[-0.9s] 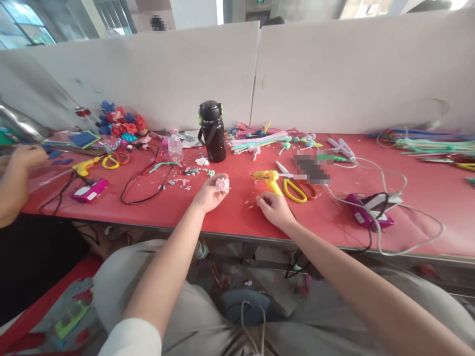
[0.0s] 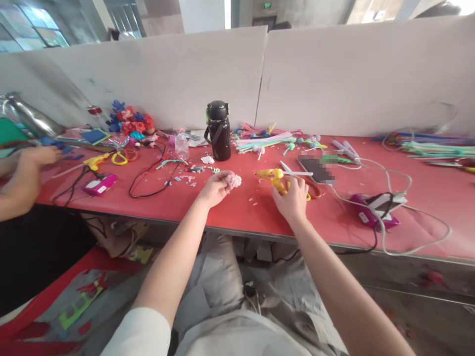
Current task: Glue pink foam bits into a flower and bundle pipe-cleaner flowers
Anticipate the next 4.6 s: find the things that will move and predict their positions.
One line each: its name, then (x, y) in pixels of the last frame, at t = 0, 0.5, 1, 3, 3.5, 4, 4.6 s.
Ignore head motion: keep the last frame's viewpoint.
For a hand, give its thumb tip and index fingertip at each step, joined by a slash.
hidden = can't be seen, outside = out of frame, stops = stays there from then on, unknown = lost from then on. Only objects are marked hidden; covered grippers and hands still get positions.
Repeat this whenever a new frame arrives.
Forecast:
pink foam flower: (234, 181) (237, 179) (238, 181) (234, 183) (237, 185) (241, 172) (238, 150)
yellow hot glue gun: (275, 177) (286, 172) (300, 175) (280, 182) stops
black smartphone: (316, 169) (316, 169) (316, 169) (309, 162) (308, 160) (301, 156) (296, 143)
left hand: (234, 180)/(229, 173) (234, 178)/(229, 174) (234, 178)/(230, 174) (230, 177)/(225, 173) (229, 179)/(227, 176) (234, 165)/(231, 165) (231, 150)/(229, 147)
right hand: (276, 186)/(283, 180) (284, 184)/(288, 184) (298, 186)/(304, 190) (312, 173)/(323, 165) (309, 172)/(319, 170) (299, 165)/(307, 160) (258, 156)/(263, 159)

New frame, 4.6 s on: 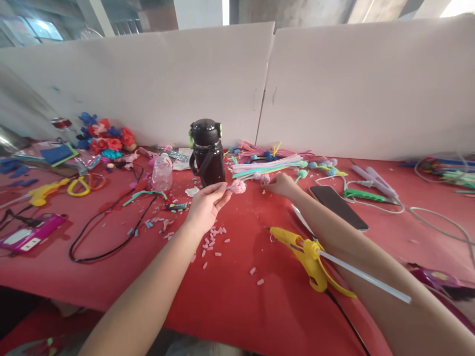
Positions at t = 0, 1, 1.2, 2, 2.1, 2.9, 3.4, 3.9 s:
pink foam flower: (237, 187) (234, 185) (239, 187) (240, 183) (243, 179) (246, 189) (240, 196) (232, 203)
mint green flower: (302, 174) (302, 174) (302, 174) (302, 173) (302, 173) (314, 161) (278, 152) (249, 172)
left hand: (227, 188)/(225, 184) (224, 195)/(223, 187) (224, 195)/(223, 190) (231, 196)/(232, 188) (235, 195)/(235, 187) (240, 200)/(240, 196) (245, 200)/(246, 194) (242, 203)/(243, 205)
right hand: (263, 188)/(270, 191) (255, 192)/(263, 195) (266, 197)/(269, 201) (294, 184)/(293, 186) (298, 187)/(295, 189) (305, 173)/(310, 172) (267, 178)/(274, 178) (246, 196)/(251, 198)

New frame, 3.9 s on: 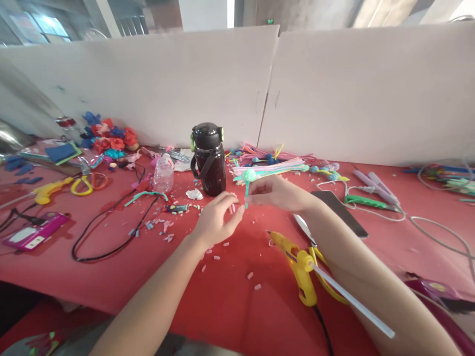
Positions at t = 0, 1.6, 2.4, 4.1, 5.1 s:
mint green flower: (249, 177) (262, 187) (255, 186) (256, 178) (244, 168)
mint green flower: hidden hidden (268, 180) (264, 179) (248, 174)
left hand: (242, 207)/(243, 210) (243, 200)/(240, 208) (250, 201)/(243, 204) (252, 209)/(247, 209) (244, 203)/(240, 207)

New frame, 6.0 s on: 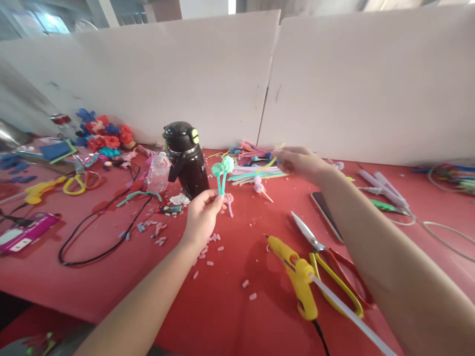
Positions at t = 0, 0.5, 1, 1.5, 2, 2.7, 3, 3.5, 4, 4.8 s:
mint green flower: (217, 169) (219, 172) (216, 167) (214, 168) (207, 168) (207, 167) (224, 172) (235, 177) (210, 165) (216, 166)
mint green flower: (228, 163) (230, 167) (228, 162) (225, 165) (218, 162) (219, 163) (237, 170) (249, 177) (225, 163) (233, 165)
lilac flower: hidden hidden hidden hidden hidden (249, 168) (247, 194) (246, 195) (230, 183) (238, 186)
blue flower with yellow stem: (275, 156) (254, 199) stops
left hand: (229, 196)/(225, 198) (228, 197)/(226, 200) (224, 195)/(221, 198) (220, 194)/(218, 197) (216, 192)/(214, 194) (214, 192)/(213, 194) (227, 197)/(225, 202) (236, 202)/(232, 207) (217, 191)/(215, 194) (226, 193)/(222, 199)
right hand: (269, 152)/(276, 160) (262, 168)/(258, 164) (271, 186)/(260, 181) (259, 170)/(255, 170) (249, 165)/(248, 163) (244, 169)/(243, 168) (243, 198)/(246, 192) (242, 200)/(246, 198) (254, 196)/(250, 189) (292, 179)/(292, 194)

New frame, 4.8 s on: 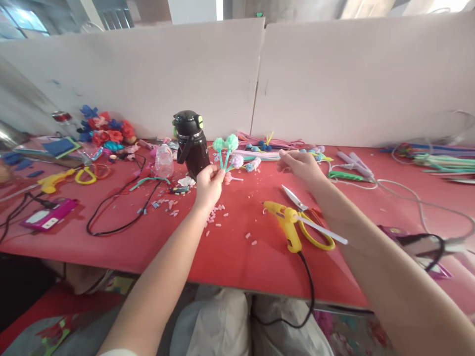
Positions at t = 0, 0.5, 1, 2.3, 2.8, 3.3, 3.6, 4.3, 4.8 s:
yellow hot glue gun: (286, 218) (286, 218) (299, 226) (161, 238) (165, 237) stops
mint green flower: (219, 144) (222, 168) (217, 171) outside (125, 148) (246, 168) (241, 174) (275, 178) (266, 180)
mint green flower: (232, 142) (242, 168) (230, 165) (109, 147) (257, 164) (287, 183) (281, 197) (315, 217) (306, 212)
lilac flower: (237, 160) (244, 186) (241, 185) (113, 192) (230, 209) (282, 204) (275, 212) (293, 224) (288, 225)
left hand: (227, 167)/(224, 171) (233, 194)/(229, 196) (231, 192)/(228, 194) (94, 210)/(80, 210) (197, 233)/(190, 214) (267, 212)/(252, 203) (262, 218)/(247, 209) (276, 228)/(261, 217) (273, 231)/(257, 218)
right hand: (279, 151)/(280, 166) (305, 220)/(302, 209) (299, 244)/(312, 255) (155, 254)/(170, 256) unknown

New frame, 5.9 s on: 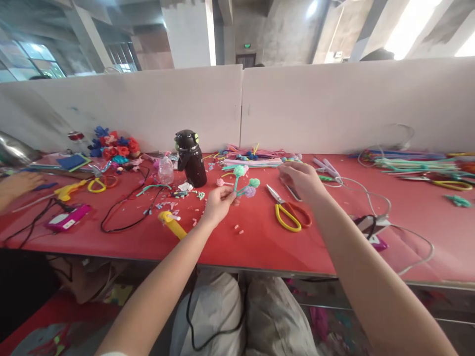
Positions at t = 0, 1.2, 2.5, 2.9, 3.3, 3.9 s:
mint green flower: (239, 171) (216, 177) (207, 155) (207, 155) (212, 159) (215, 159)
mint green flower: (254, 183) (227, 190) (220, 149) (218, 149) (226, 155) (231, 158)
lilac flower: (249, 191) (219, 196) (223, 162) (222, 162) (228, 166) (231, 168)
bundle of pastel pipe cleaners: (256, 162) (256, 162) (256, 162) (256, 162) (256, 162) (251, 144)
left hand: (242, 193)/(235, 195) (212, 194)/(205, 194) (218, 170)/(213, 169) (220, 171)/(215, 171) (224, 175)/(220, 173) (226, 175)/(223, 173)
right hand: (274, 172)/(278, 179) (254, 242)/(255, 246) (239, 167)/(236, 168) (237, 166)/(233, 167) (248, 147)/(245, 144) (253, 127)/(256, 126)

